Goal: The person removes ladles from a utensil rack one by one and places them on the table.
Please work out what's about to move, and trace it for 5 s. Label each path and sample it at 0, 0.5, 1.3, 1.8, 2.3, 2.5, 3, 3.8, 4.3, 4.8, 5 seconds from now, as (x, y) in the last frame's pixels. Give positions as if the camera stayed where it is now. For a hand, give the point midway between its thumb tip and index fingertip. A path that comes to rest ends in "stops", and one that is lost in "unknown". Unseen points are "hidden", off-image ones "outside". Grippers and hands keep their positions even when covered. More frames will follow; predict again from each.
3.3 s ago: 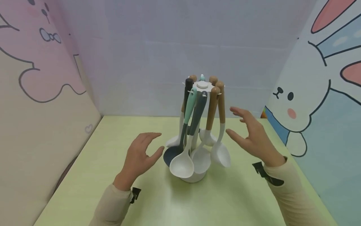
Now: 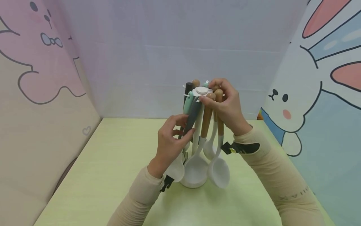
white ladle with gray handle: (184, 137) (181, 139) (184, 138) (185, 138) (182, 138) (180, 137) (162, 133) (123, 137) (111, 143) (103, 149) (100, 152)
left hand: (190, 124) (187, 126) (190, 126) (190, 127) (186, 129) (183, 129) (163, 125) (125, 126) (114, 130) (106, 135) (103, 137)

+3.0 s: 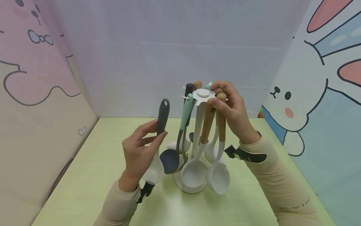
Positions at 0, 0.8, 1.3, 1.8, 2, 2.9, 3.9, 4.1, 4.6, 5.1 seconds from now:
white ladle with gray handle: (160, 137) (118, 141) (106, 147) (98, 153) (95, 155) (90, 166) (91, 168) (92, 167) (95, 163) (95, 163)
left hand: (161, 128) (120, 129) (109, 133) (101, 138) (98, 140) (93, 153) (94, 157) stops

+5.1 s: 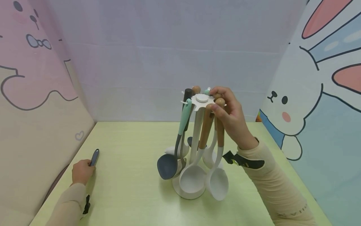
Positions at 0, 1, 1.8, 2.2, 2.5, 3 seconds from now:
white ladle with gray handle: (91, 168) (93, 168) (93, 169) (93, 169) (92, 171) (88, 181)
left hand: (91, 164) (92, 165) (92, 166) (94, 164) (104, 142) (137, 123)

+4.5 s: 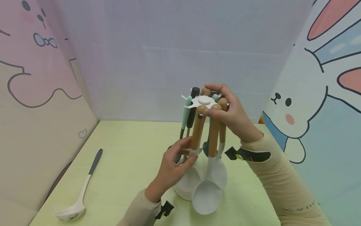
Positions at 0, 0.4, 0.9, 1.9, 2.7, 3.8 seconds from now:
white ladle with wooden handle: (193, 153) (191, 153) (191, 154) (190, 153) (188, 153) (185, 156)
left hand: (194, 147) (193, 147) (192, 147) (192, 146) (190, 147) (187, 151)

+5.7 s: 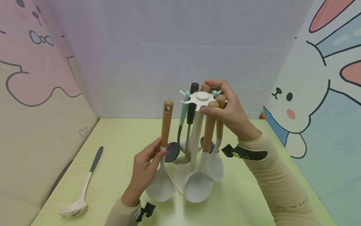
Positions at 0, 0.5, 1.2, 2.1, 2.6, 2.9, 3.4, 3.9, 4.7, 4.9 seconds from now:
white ladle with wooden handle: (163, 151) (149, 152) (133, 156) (123, 161) (121, 165) (120, 165) (119, 166) (119, 168) (118, 171) (118, 172)
left hand: (165, 145) (150, 144) (134, 146) (123, 150) (123, 154) (122, 154) (120, 155) (121, 157) (121, 160) (120, 160)

